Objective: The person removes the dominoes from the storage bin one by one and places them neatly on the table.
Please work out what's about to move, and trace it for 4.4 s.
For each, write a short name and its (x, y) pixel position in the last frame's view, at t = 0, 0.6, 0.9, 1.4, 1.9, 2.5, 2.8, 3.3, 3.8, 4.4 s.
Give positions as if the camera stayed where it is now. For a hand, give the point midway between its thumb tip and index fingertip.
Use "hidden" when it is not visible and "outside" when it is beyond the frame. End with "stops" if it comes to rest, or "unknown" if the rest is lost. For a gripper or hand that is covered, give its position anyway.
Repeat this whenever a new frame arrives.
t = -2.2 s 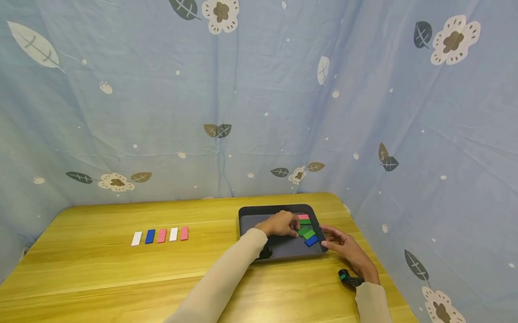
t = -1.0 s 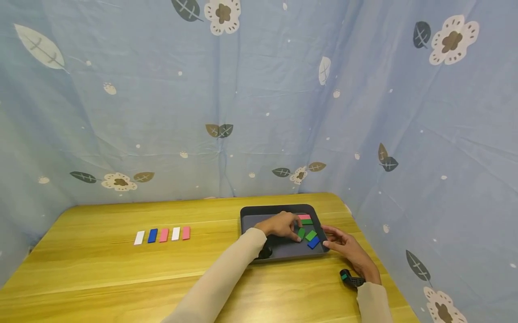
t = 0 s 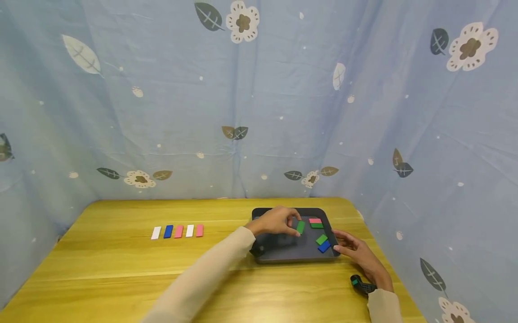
dark green domino: (300, 228) (286, 226) (282, 227) (271, 228) (260, 227) (248, 229) (238, 232) (224, 236) (206, 241) (183, 245)
left hand: (299, 229) (284, 228) (280, 228) (270, 229) (259, 229) (246, 231) (236, 233) (221, 238) (203, 242) (180, 247)

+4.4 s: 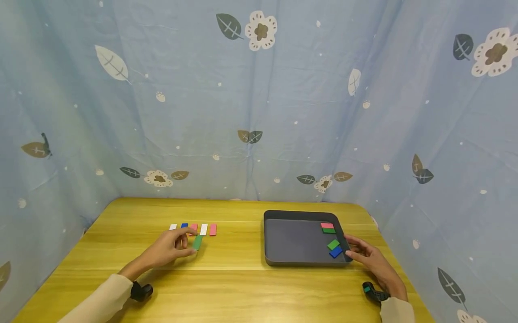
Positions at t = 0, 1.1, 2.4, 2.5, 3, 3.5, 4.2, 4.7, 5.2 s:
dark green domino: (197, 242) (168, 248) (165, 252) stops
left hand: (195, 244) (165, 249) (174, 238) (179, 236) (211, 231) (241, 225) (273, 226) (296, 231) (317, 240)

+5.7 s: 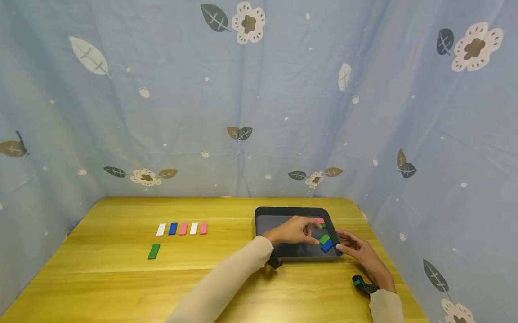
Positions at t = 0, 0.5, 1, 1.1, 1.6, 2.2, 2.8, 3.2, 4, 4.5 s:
light green domino: (325, 239) (325, 239) (325, 239) (325, 239) (325, 239) (325, 239) (325, 239) (324, 239) (321, 234) (315, 225)
left hand: (318, 237) (322, 240) (324, 234) (324, 234) (320, 235) (321, 238) (322, 240) (322, 241) (319, 234) (314, 227)

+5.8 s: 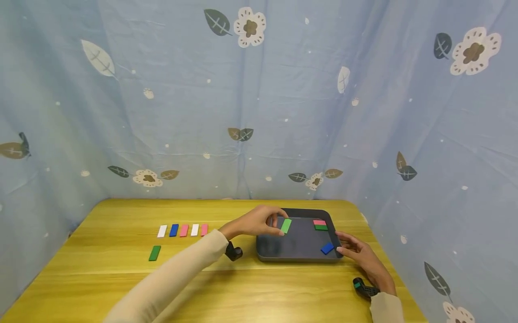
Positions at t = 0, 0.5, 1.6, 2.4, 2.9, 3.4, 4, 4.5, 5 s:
light green domino: (286, 226) (268, 225) (236, 229) (212, 235) (197, 238) (187, 242) (176, 244) (171, 246) (170, 248)
left hand: (285, 228) (267, 228) (233, 232) (209, 236) (195, 238) (185, 244) (174, 245) (169, 246) (168, 248)

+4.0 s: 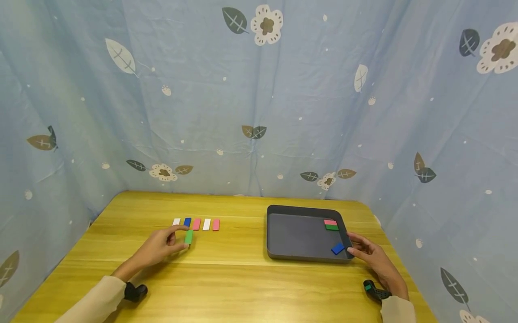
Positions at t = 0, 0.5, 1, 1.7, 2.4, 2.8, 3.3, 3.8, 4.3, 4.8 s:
left hand: (187, 238) (182, 239) (181, 241) (184, 237) (220, 218) (238, 213) (259, 209) (277, 208) (292, 209) (306, 213)

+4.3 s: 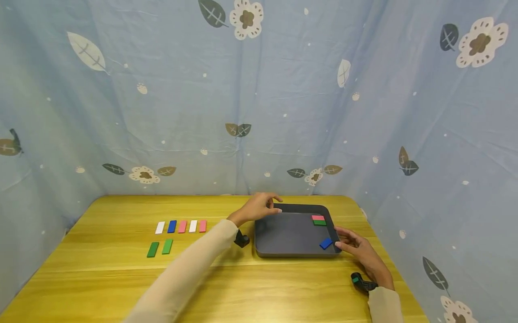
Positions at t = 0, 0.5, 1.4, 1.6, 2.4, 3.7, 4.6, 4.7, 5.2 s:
pink domino: (318, 217) (318, 217) (318, 217) (318, 217) (320, 227) (315, 229) (304, 220) (303, 220) (298, 220)
dark green domino: (320, 223) (320, 223) (320, 223) (320, 223) (323, 234) stops
left hand: (280, 208) (294, 211) (311, 217) (312, 218) (313, 233) (314, 229) (303, 222) (301, 221) (296, 222)

